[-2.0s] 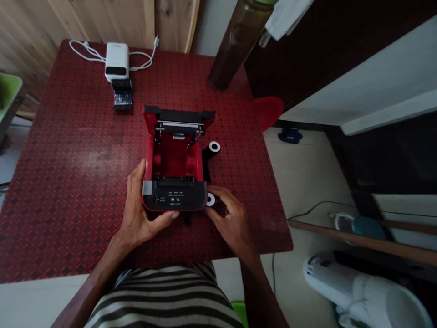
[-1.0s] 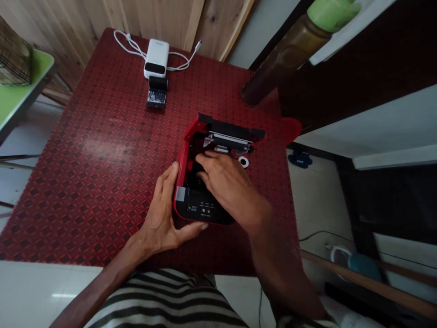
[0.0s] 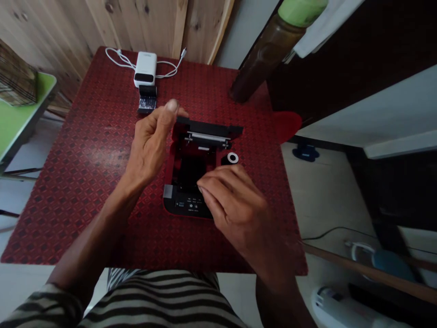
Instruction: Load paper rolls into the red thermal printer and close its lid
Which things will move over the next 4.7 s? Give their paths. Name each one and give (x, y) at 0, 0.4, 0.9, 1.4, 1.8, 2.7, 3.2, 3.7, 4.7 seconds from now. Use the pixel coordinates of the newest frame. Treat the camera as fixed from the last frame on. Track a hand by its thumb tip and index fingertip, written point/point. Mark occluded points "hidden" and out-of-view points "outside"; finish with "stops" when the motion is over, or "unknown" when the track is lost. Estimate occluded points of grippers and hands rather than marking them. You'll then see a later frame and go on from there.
black paper roll with white end: (191, 171) (191, 171) (191, 171) (191, 171) (191, 171) (191, 171) (189, 172) (194, 173) (229, 197)
left hand: (178, 100)/(186, 121) (180, 170)/(172, 148) (181, 173)/(173, 149) (171, 186)/(169, 161) (172, 184)/(170, 161) (170, 185)/(170, 162) (170, 195)/(169, 163) stops
right hand: (206, 184)/(195, 192) (209, 200)/(198, 200) (209, 200)/(198, 196) (207, 221)/(231, 194) (201, 213)/(217, 191) (210, 219)/(220, 193) (194, 171)/(186, 174) (203, 176)/(191, 172) (236, 210)/(228, 190)

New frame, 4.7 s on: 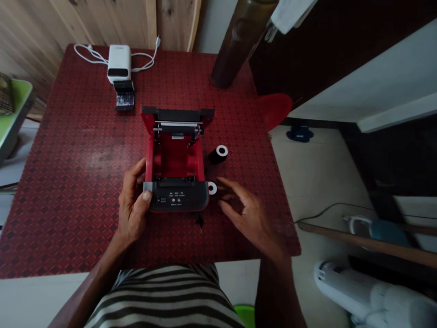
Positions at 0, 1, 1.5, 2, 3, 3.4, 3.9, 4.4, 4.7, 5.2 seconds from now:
black paper roll with white end: (220, 153) (258, 175) (170, 164) (173, 162) hidden hidden hidden hidden hidden (175, 167)
left hand: (148, 189)/(147, 159) (149, 189)/(148, 159) (150, 190)/(148, 160) (150, 189)/(148, 160) (155, 160)/(146, 138) (157, 171)/(152, 150) (151, 181)/(149, 160) stops
right hand: (224, 200)/(214, 180) (229, 176)/(224, 149) (181, 160)/(170, 164) (181, 158)/(165, 164) (185, 189)/(171, 190) (185, 189)/(170, 187) (199, 198)/(191, 177) (192, 206)/(210, 177) (192, 206)/(211, 177) (195, 203)/(212, 174)

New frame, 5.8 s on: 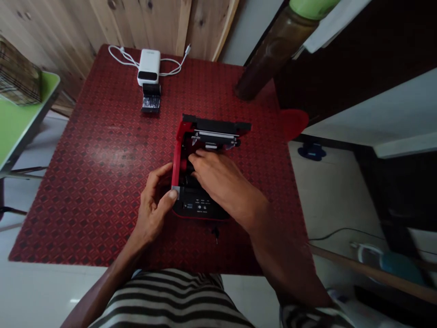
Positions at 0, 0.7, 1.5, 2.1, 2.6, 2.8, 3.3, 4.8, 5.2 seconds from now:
black paper roll with white end: (238, 200) (238, 200) (238, 200) (235, 192) (193, 168) (194, 169) (195, 172) hidden hidden
black paper roll with white end: (193, 169) (291, 146) (239, 160) stops
left hand: (175, 188)/(174, 165) (175, 187)/(174, 165) (175, 186)/(173, 166) (175, 187)/(174, 166) (176, 187)/(174, 166) (175, 187)/(173, 166) (172, 183)/(173, 165) (182, 173)/(177, 155) (179, 186)/(175, 161)
right hand: (196, 165)/(186, 166) (275, 149)/(289, 143) (238, 200)/(240, 186) (239, 195)/(225, 180) (202, 167)/(191, 172) (198, 167)/(190, 172) (207, 184)/(183, 179) (212, 206)/(206, 196) (223, 220)/(239, 195)

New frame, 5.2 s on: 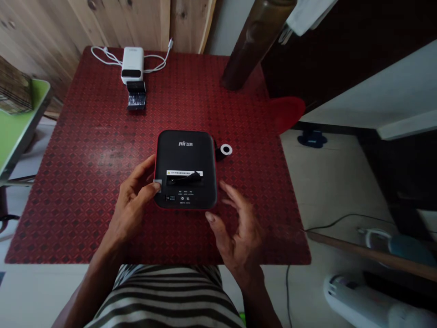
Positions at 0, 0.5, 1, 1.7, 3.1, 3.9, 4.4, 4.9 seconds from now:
black paper roll with white end: hidden hidden hidden (180, 168) (222, 191) stops
black paper roll with white end: (225, 150) (225, 150) (225, 150) (225, 150) (225, 150) (245, 152) (181, 165) (179, 163)
right hand: (207, 210)/(221, 184) (198, 207)/(211, 184) (196, 206)/(210, 183) (199, 165)/(182, 164) (218, 199)/(213, 183) (232, 157)/(239, 149) (194, 171)/(181, 169) (188, 154)/(178, 159)

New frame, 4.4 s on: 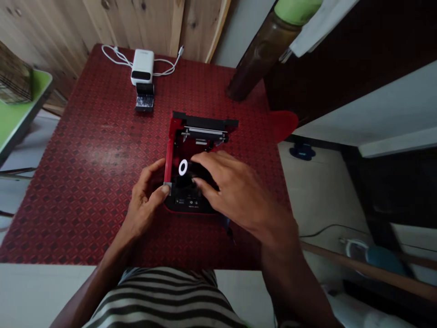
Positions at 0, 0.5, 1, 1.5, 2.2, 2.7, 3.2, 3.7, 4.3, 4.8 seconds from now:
left hand: (171, 183)/(169, 162) (171, 183)/(168, 162) (171, 183)/(168, 162) (168, 138)/(168, 124) (177, 173)/(170, 152) (177, 172)/(171, 152) (172, 182)/(169, 161) (173, 181)/(171, 159) (169, 182)/(167, 160) (168, 182)/(167, 161)
right hand: (202, 176)/(190, 173) (195, 159)/(184, 163) (202, 167)/(177, 164) (201, 183)/(187, 185) (199, 193)/(194, 187) (197, 196)/(194, 185) (207, 207)/(229, 180) (205, 206)/(233, 179) (221, 194)/(221, 174) (190, 158)/(179, 158)

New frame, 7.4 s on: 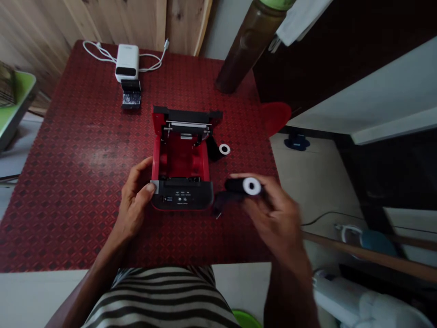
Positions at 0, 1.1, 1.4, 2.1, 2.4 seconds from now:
black paper roll with white end: (245, 187) (175, 167) (176, 165) hidden hidden
left hand: (153, 181)/(153, 160) (154, 181)/(154, 160) (151, 180)/(153, 160) (160, 146)/(155, 135) (161, 170)/(158, 146)
right hand: (233, 193)/(230, 178) (185, 166)/(162, 169) (176, 172)/(174, 185) (195, 185)/(181, 185) (194, 185)/(179, 186)

